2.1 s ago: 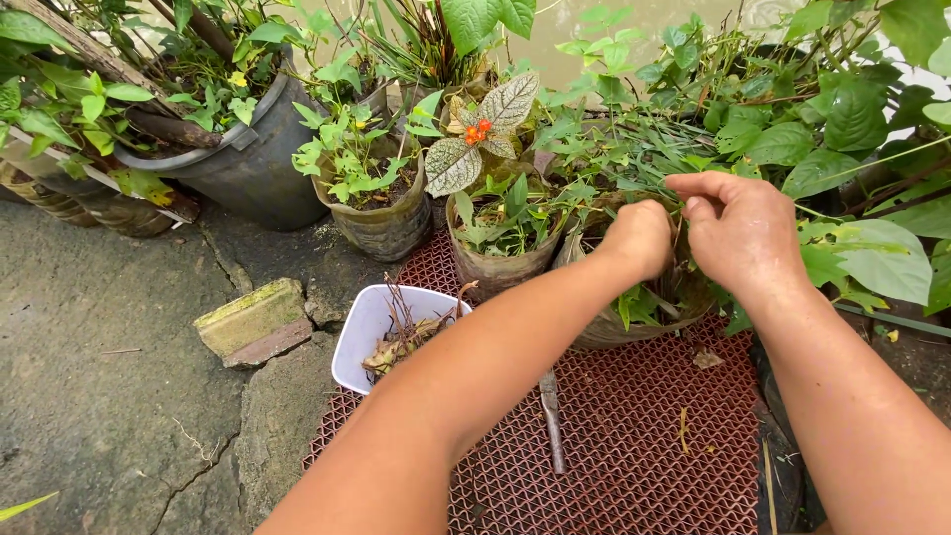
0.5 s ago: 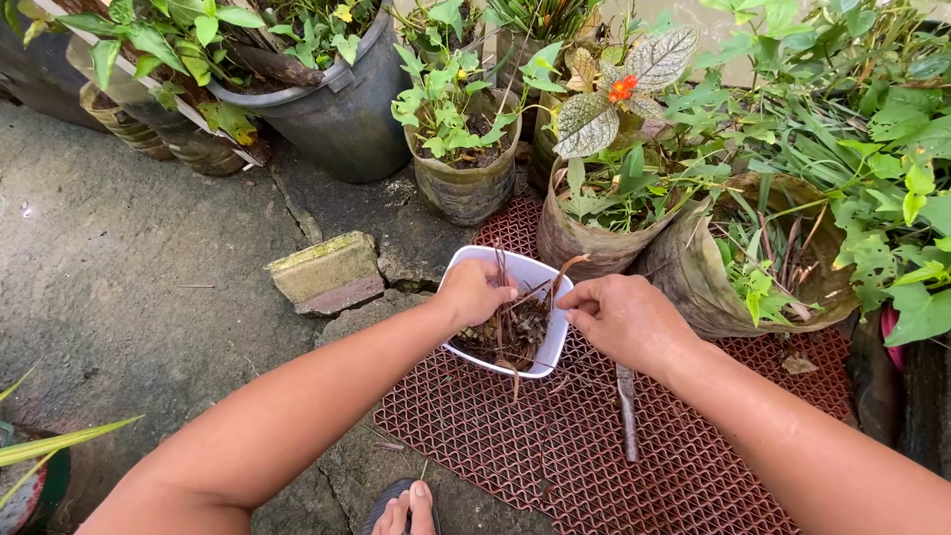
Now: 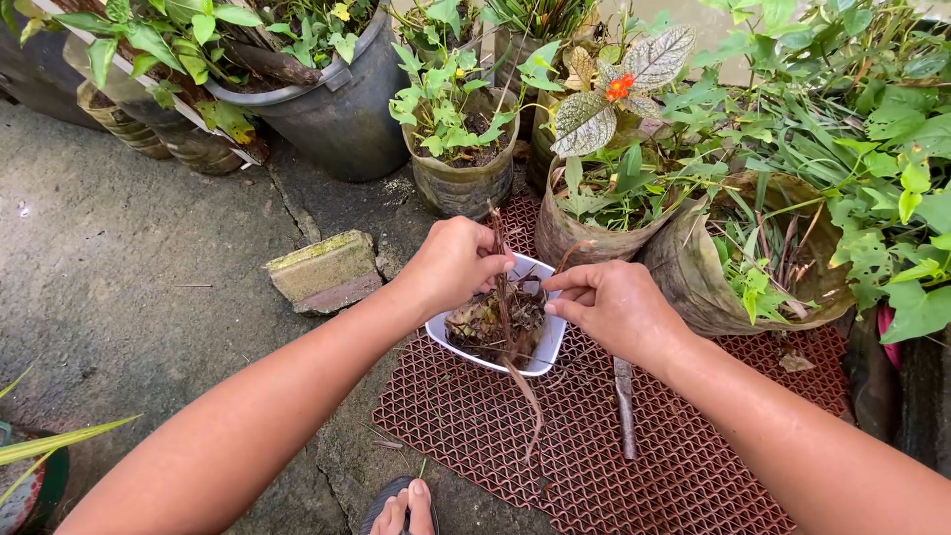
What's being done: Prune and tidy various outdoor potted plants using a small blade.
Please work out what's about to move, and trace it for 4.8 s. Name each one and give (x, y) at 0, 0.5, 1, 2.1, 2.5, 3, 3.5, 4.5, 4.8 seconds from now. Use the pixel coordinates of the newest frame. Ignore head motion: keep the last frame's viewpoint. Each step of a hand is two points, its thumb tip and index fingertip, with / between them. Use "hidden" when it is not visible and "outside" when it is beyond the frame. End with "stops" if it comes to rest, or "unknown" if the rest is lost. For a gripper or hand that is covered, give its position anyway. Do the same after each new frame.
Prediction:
clump of dead leaves and stems: (498, 317) (509, 324) (513, 325) (516, 326) (519, 307) (514, 289) (654, 257) (790, 253) (820, 265)
left hand: (511, 264)/(509, 264) (484, 303)/(485, 286) (498, 372)/(514, 295) (499, 336)/(519, 320) (500, 304)/(527, 290) (487, 281)/(512, 259) (628, 256)/(640, 230) (774, 221)/(779, 225) (813, 240)/(823, 249)
right hand: (553, 308)/(547, 288) (580, 321)/(589, 317) (550, 338)/(557, 278) (553, 327)/(566, 271) (557, 317)/(568, 276) (602, 345)/(604, 314) (689, 399)/(675, 357) (776, 467)/(753, 415) (761, 463)/(742, 420)

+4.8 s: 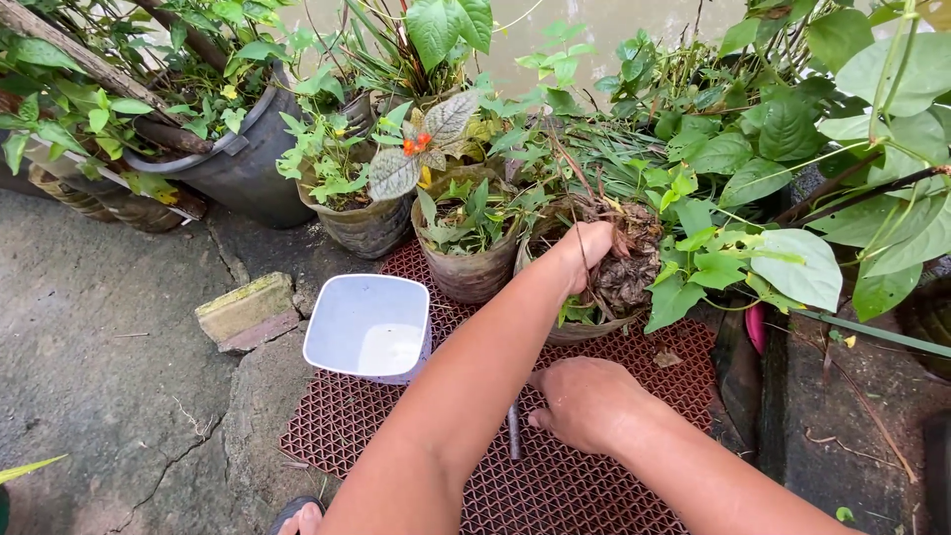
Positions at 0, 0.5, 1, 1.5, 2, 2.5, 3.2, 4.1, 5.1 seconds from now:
clump of dead leaves and stems: (624, 260) (606, 264) (618, 265) (614, 277) (609, 285) (595, 270) stops
left hand: (625, 240)/(632, 247) (591, 218)/(596, 241) (625, 276)/(608, 264) (624, 273)/(609, 263) (613, 276)/(614, 264) (616, 281)/(625, 265) (479, 242)/(496, 232) (391, 326)/(395, 316) (381, 352)/(376, 321)
right hand: (533, 422)/(535, 392) (531, 418)/(540, 392) (539, 400)/(537, 397) (538, 398)/(543, 388) (520, 417)/(524, 397) (513, 398)/(502, 379) (462, 329)/(466, 292) (384, 361)/(396, 294) (371, 358)/(364, 310)

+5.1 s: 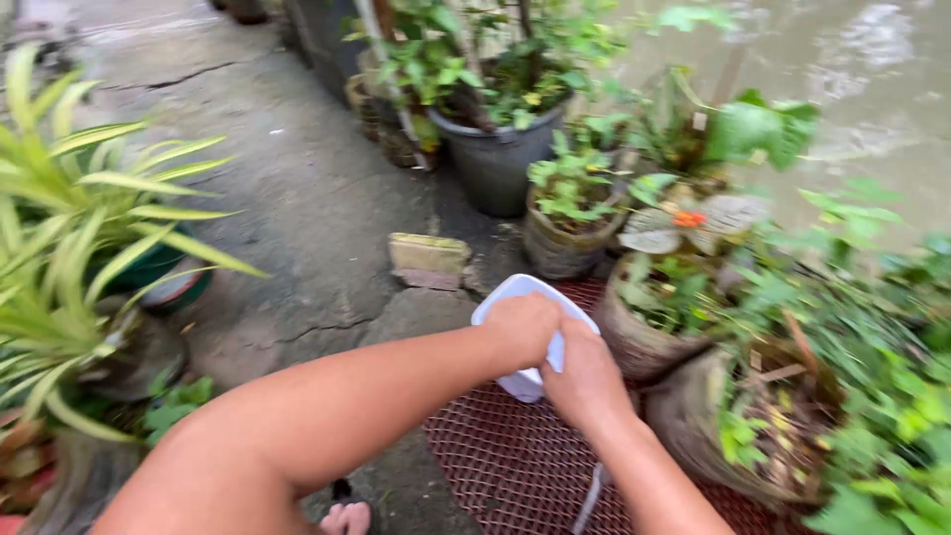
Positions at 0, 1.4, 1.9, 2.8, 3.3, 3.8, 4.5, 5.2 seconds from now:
left hand: (535, 355)/(545, 328) (238, 265)/(241, 264) (120, 288)/(124, 289) (33, 326)/(80, 315) (88, 308)/(138, 295) (241, 260)/(263, 262) (374, 242)/(382, 243) (465, 249)/(473, 247)
right hand: (538, 355)/(553, 315) (228, 303)/(228, 244) (103, 333)/(77, 271) (45, 304)/(85, 296) (108, 285)/(139, 281) (251, 259)/(257, 256) (387, 252)/(389, 244) (481, 267)/(474, 263)

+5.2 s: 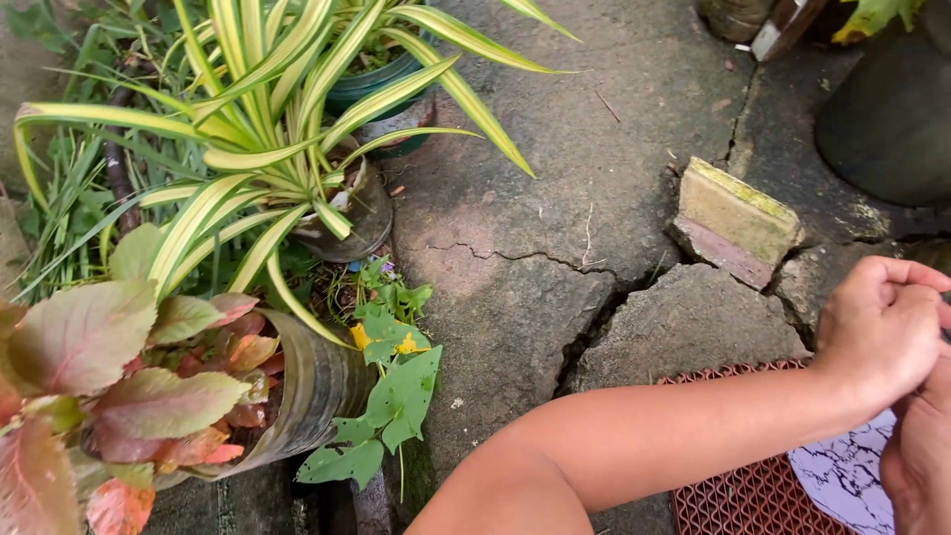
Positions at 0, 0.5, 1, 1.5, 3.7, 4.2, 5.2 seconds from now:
white plastic tub: (847, 473) (847, 473) (847, 473) (847, 473) outside outside outside
left hand: (915, 296)/(925, 295) outside outside outside outside outside outside
right hand: (930, 343)/(895, 316) outside outside outside outside outside outside

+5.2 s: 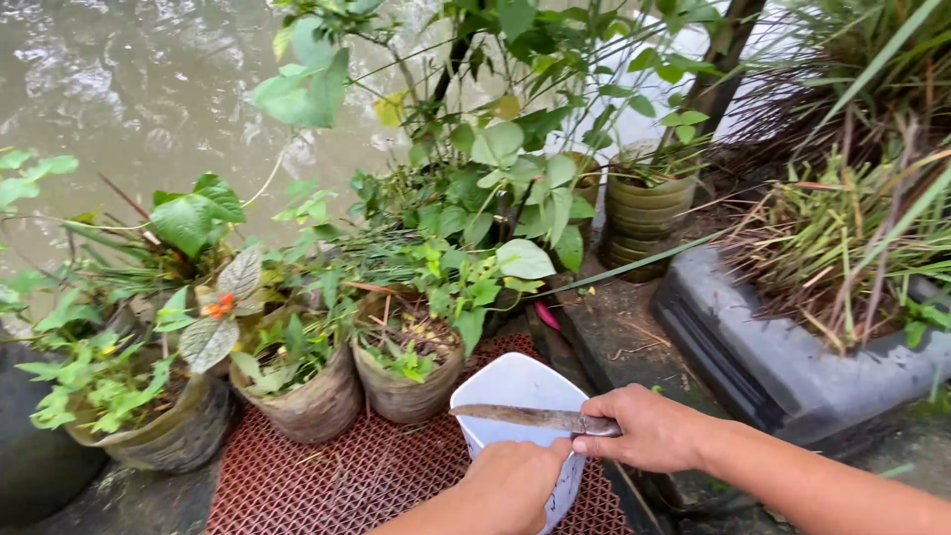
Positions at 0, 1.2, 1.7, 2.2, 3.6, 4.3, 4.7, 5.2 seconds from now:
white plastic tub: (520, 431) (709, 355) (721, 342) (738, 355) (731, 347) stops
small metal knife: (535, 418) (752, 353) (728, 351) (756, 368) (771, 357) (834, 372) (911, 404) (944, 358)
left hand: (529, 504)/(554, 453) (716, 414)/(732, 396) (755, 406)/(735, 382) (723, 365)/(711, 350) (813, 306)/(812, 301) (851, 322)/(852, 317) (873, 317)/(882, 326) (943, 338)/(950, 333)
right hand: (578, 449)/(594, 442) (790, 386)/(797, 383) (756, 391)/(751, 383) (765, 393)/(767, 384) (763, 321)/(733, 324) (831, 334)/(794, 343) (893, 360)/(856, 373) outside

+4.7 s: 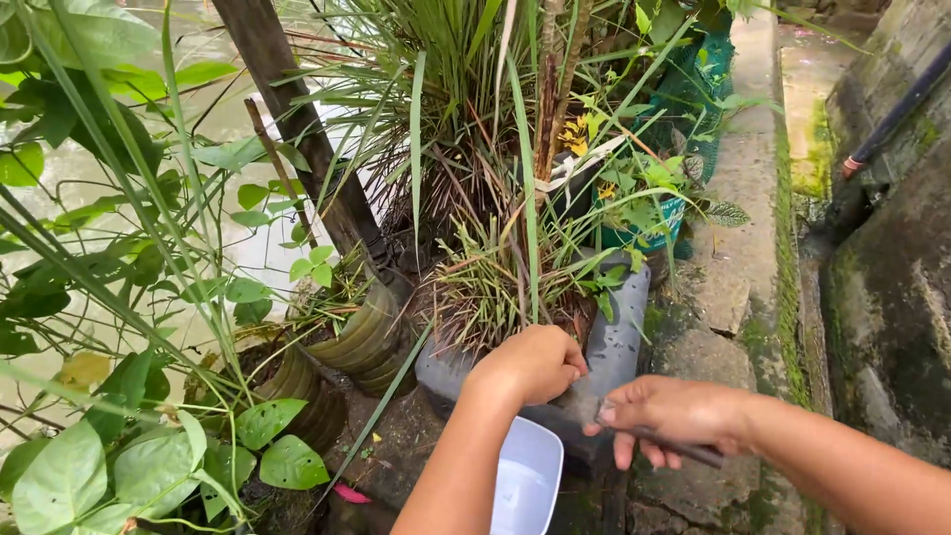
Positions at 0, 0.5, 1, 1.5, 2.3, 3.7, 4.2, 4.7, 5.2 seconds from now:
small metal knife: (639, 429) (632, 362) (656, 317) (740, 239) (660, 169) (610, 124) (612, 134) (627, 137) (581, 125)
left hand: (567, 380)/(579, 377) (617, 372)/(617, 355) (649, 311)/(651, 301) (731, 126)/(734, 127) (645, 175)/(644, 161) (641, 131)/(630, 132) (633, 128)/(621, 122) (627, 141)/(637, 135) (613, 175)/(595, 153)
right hand: (605, 413)/(593, 435) (644, 356)/(648, 362) (660, 318)/(656, 326) (775, 235)/(755, 248) (691, 192)/(671, 167) (640, 168)/(622, 147) (625, 162)/(611, 160) (651, 146)/(630, 127) (611, 130)/(588, 121)

